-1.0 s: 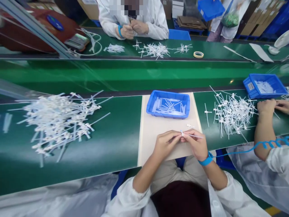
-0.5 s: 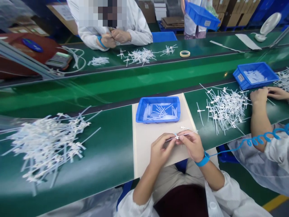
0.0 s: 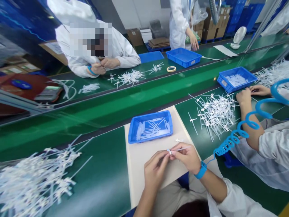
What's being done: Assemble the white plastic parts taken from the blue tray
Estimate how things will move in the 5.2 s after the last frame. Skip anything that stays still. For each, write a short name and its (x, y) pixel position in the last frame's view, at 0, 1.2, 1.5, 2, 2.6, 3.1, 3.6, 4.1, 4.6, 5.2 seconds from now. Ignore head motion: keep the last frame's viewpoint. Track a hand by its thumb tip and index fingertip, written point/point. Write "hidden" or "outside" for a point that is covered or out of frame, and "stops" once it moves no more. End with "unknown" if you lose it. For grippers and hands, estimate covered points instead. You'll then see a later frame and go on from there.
white plastic connector with tubes: (178, 140) (178, 140) (178, 140) (176, 146) (176, 152) (172, 152) (172, 144) (182, 138) (184, 135) (186, 136)
left hand: (168, 155)/(170, 155) (177, 157)/(177, 145) (176, 156)/(176, 144) (166, 157)/(171, 148) (172, 158)/(177, 150) (169, 155)/(172, 153) (173, 146)/(172, 144) (157, 129)/(158, 125) (155, 126)/(157, 128) (180, 146)/(181, 147)

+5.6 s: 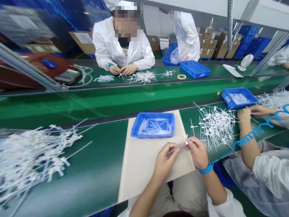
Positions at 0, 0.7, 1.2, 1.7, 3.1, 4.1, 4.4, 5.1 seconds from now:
white plastic connector with tubes: (186, 142) (182, 149) (182, 148) (182, 149) (183, 150) (185, 148) (184, 148) (185, 144)
left hand: (178, 149)/(178, 150) (179, 150)/(181, 152) (179, 149)/(181, 151) (178, 150)/(178, 151) (149, 139)/(153, 136) (173, 119)/(174, 121) (162, 118)/(163, 118) (156, 129)/(158, 127)
right hand: (188, 142)/(185, 141) (182, 149)/(182, 147) (182, 149)/(182, 148) (183, 150)/(183, 149) (183, 149)/(182, 150) (186, 146)/(186, 148) (186, 146)/(185, 148) (187, 143)/(187, 145)

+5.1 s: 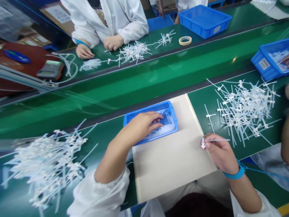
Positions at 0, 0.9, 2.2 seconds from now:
white plastic connector with tubes: (203, 145) (201, 142) (185, 167)
thin translucent plastic tube: hidden (165, 122) (178, 168)
left hand: (162, 123)/(164, 119) (160, 125)/(162, 128) (181, 169)/(183, 163)
right hand: (206, 144)/(205, 145) (203, 144)/(202, 138) (184, 173)/(184, 165)

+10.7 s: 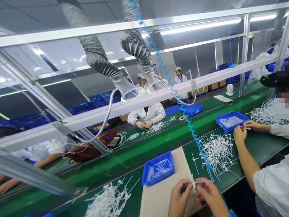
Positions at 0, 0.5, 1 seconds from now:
left hand: (192, 183)/(193, 186) (216, 183)/(215, 178) (212, 188)/(210, 187)

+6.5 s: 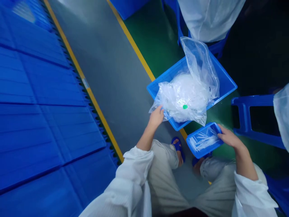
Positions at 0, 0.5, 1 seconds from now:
left hand: (162, 111)/(164, 107) (172, 105)/(170, 96) (170, 109)/(171, 104)
right hand: (218, 134)/(212, 125) (214, 130)/(209, 126) (214, 129)/(209, 125)

